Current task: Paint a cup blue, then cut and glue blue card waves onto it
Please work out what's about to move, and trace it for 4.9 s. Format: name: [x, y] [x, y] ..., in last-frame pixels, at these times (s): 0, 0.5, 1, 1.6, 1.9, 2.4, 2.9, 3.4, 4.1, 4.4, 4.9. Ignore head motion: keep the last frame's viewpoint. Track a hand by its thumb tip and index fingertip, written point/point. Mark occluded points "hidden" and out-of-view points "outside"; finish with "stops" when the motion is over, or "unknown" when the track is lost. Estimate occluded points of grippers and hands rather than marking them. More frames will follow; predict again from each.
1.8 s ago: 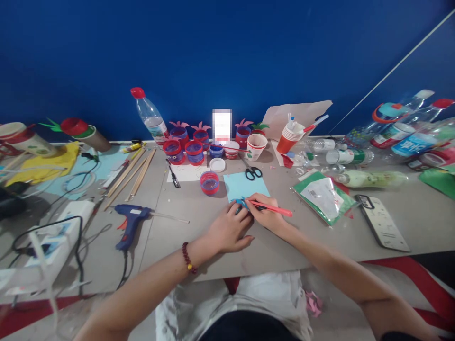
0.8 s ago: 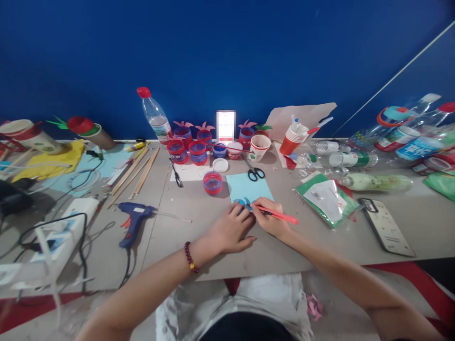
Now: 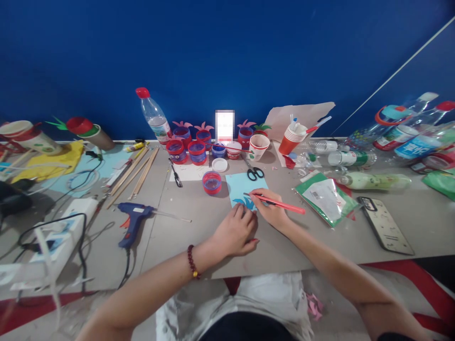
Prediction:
red pen: [277, 203] [269, 198] [263, 206] [261, 207] [261, 211] [263, 209] stops
left hand: [257, 242]/[253, 218] [270, 244]/[257, 210] [276, 251]/[258, 210] [277, 250]/[258, 211] [277, 250]/[257, 215] [276, 248]/[259, 211] [275, 247]/[256, 213] stops
right hand: [253, 196]/[250, 197] [250, 195]/[250, 195] [247, 203]/[242, 203] [247, 205]/[241, 204] stops

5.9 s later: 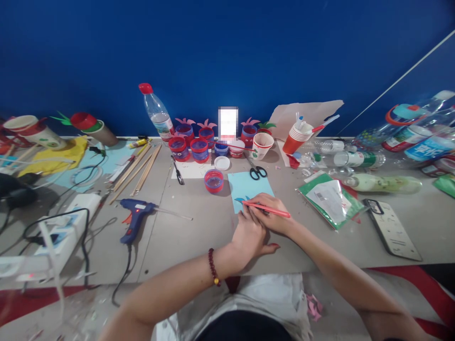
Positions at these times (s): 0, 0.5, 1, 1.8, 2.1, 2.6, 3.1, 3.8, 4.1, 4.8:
left hand: [277, 248]/[256, 213] [278, 248]/[258, 215] [277, 248]/[256, 212] [277, 248]/[258, 214] [277, 247]/[258, 214] [270, 237]/[257, 209] [254, 229]/[249, 209] [250, 237]/[247, 207] [249, 235]/[248, 208] [247, 228]/[247, 209]
right hand: [251, 207]/[245, 205] [251, 208]/[246, 207] [252, 207]/[247, 206] [251, 208]/[245, 206] [252, 208]/[246, 207] [251, 201]/[245, 194] [251, 201]/[245, 194] [251, 201]/[243, 193] [255, 199]/[246, 187] [252, 204]/[246, 202]

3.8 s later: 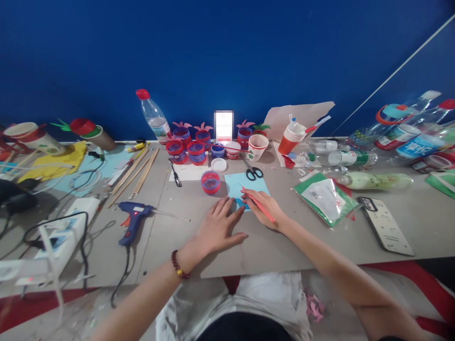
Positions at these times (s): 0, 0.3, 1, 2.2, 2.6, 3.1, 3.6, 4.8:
red pen: [260, 207] [264, 203] [265, 205] [263, 211] [263, 213] stops
left hand: [246, 237]/[244, 207] [246, 235]/[244, 208] [243, 228]/[244, 209] [242, 227]/[244, 209] [242, 230]/[243, 210] stops
right hand: [247, 201]/[240, 194] [251, 199]/[242, 188] [248, 204]/[242, 202] [249, 208]/[241, 206] stops

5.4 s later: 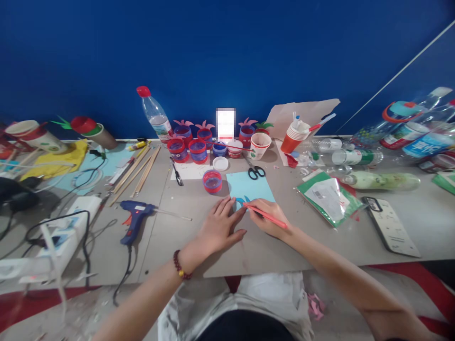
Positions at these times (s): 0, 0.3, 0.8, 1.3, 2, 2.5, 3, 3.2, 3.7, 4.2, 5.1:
red pen: [266, 216] [266, 217] [266, 217] [266, 217] [264, 216] [264, 215] [265, 214] [265, 214] [264, 224] [266, 226] [277, 211]
left hand: [244, 232]/[245, 209] [244, 232]/[245, 209] [244, 232]/[245, 209] [244, 232]/[245, 209] [245, 232]/[245, 210] [245, 232]/[246, 210] [235, 221]/[240, 204] [234, 217]/[241, 203] [235, 215]/[241, 203] [234, 216]/[241, 203] [232, 213]/[241, 204]
right hand: [251, 208]/[245, 208] [251, 210]/[245, 209] [251, 209]/[245, 208] [250, 209]/[244, 209] [250, 210]/[248, 214] [250, 210]/[250, 216] [251, 209]/[249, 213] [250, 210]/[249, 214] [251, 214]/[248, 219] [252, 215]/[248, 220] [258, 211]/[254, 211]

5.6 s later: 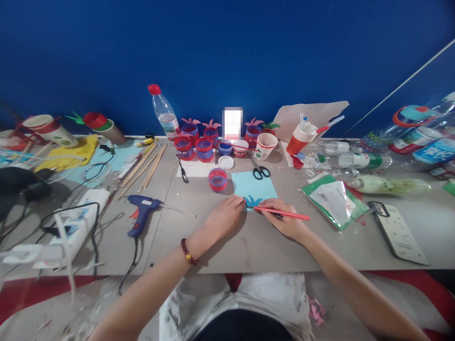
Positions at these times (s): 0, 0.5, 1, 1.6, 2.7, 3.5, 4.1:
red pen: [282, 213] [282, 214] [282, 213] [285, 206] [284, 210] [292, 211] [296, 211]
right hand: [264, 211]/[257, 210] [264, 212]/[258, 210] [264, 212]/[259, 210] [266, 208]/[260, 206] [266, 210]/[260, 207] [273, 211]/[267, 209] [277, 211]/[271, 209]

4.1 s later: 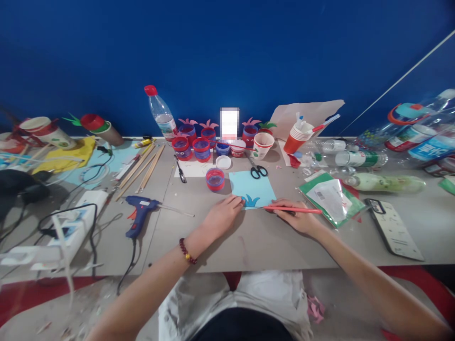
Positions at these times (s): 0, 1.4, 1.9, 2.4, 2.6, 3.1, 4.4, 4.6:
red pen: [292, 209] [267, 170] [282, 182] [339, 107] [323, 113] [316, 127] stops
left hand: [234, 210]/[246, 205] [235, 211]/[246, 203] [235, 211]/[246, 203] [235, 211]/[247, 204] [235, 211]/[247, 204] [234, 214]/[246, 208] [241, 211]/[249, 205] [244, 214]/[244, 207]
right hand: [274, 210]/[268, 208] [272, 179]/[280, 161] [285, 173]/[270, 188] [336, 113]/[327, 112] [322, 113]/[321, 113] unknown

